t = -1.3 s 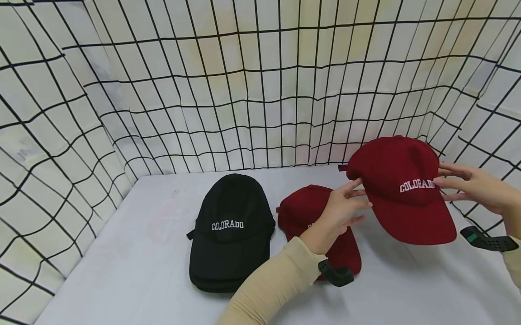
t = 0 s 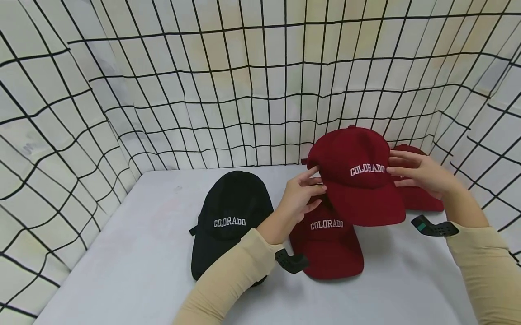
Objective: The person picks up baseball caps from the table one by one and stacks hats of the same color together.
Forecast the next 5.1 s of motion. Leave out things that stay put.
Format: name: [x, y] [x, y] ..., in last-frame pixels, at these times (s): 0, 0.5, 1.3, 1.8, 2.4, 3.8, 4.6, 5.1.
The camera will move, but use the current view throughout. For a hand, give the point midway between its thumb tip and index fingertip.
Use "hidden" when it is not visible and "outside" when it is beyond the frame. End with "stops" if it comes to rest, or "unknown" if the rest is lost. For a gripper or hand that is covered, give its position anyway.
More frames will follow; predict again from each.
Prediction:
red Colorado baseball cap: [357, 174] [340, 172] [325, 175] [321, 180] [320, 182] [319, 186] [320, 194] [321, 199]
left hand: [312, 176] [298, 174] [284, 177] [280, 182] [277, 185] [279, 194] [280, 201] [281, 206]
right hand: [379, 160] [362, 160] [344, 165] [339, 170] [340, 177] [340, 185] [342, 193] [341, 196]

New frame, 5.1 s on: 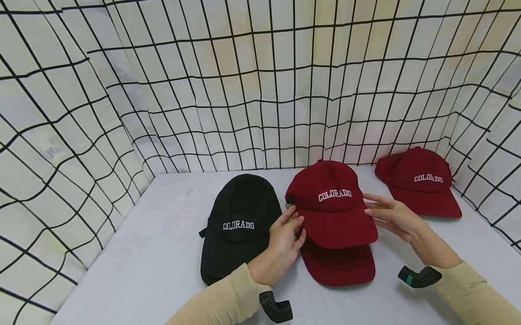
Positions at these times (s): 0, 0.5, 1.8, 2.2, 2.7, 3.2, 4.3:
red Colorado baseball cap: [331, 202] [331, 202] [333, 216] [332, 220] stops
left hand: [289, 210] [290, 211] [291, 224] [291, 228] [291, 231] [292, 231] [292, 236]
right hand: [352, 200] [356, 202] [356, 216] [355, 220] [353, 224] [353, 226] [363, 219]

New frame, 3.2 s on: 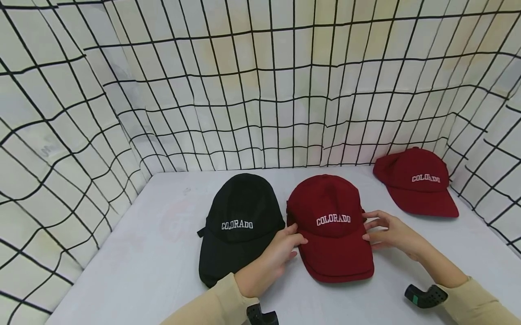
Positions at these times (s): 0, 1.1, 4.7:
left hand: [291, 230] [291, 235] [391, 200]
right hand: [351, 226] [361, 219] unknown

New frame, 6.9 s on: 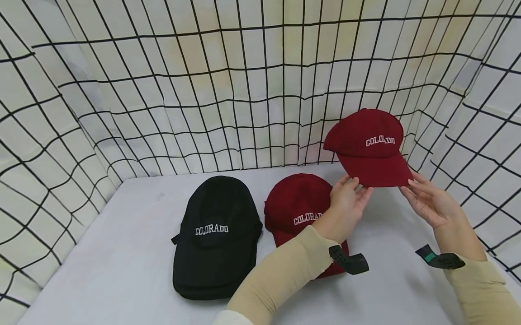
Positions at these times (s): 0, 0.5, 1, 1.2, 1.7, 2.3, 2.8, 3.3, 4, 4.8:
red Colorado baseball cap: [370, 148] [358, 146] [347, 146] [341, 146] [329, 148] [314, 154] [305, 163] [299, 174] [298, 180] [303, 188]
left hand: [343, 174] [331, 174] [318, 175] [312, 177] [300, 180] [284, 186] [275, 196] [269, 207] [270, 210] [269, 216]
right hand: [399, 175] [386, 174] [374, 175] [371, 174] [360, 174] [345, 178] [336, 185] [329, 193] [329, 197] [333, 205]

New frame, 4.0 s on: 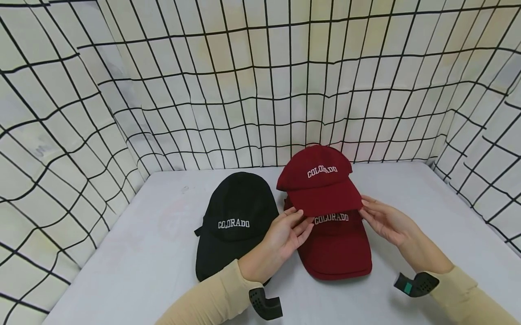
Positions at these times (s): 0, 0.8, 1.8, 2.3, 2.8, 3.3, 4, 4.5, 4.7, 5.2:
red Colorado baseball cap: [320, 179] [325, 187] [326, 198] [325, 200] [326, 209] [328, 215] [327, 216] [328, 217] stops
left hand: [290, 208] [290, 214] [289, 227] [289, 229] [291, 239] [294, 248] [290, 239] [290, 240] stops
right hand: [352, 197] [356, 206] [354, 227] [355, 222] [356, 231] [356, 237] [356, 235] [355, 236] [355, 236] [357, 240]

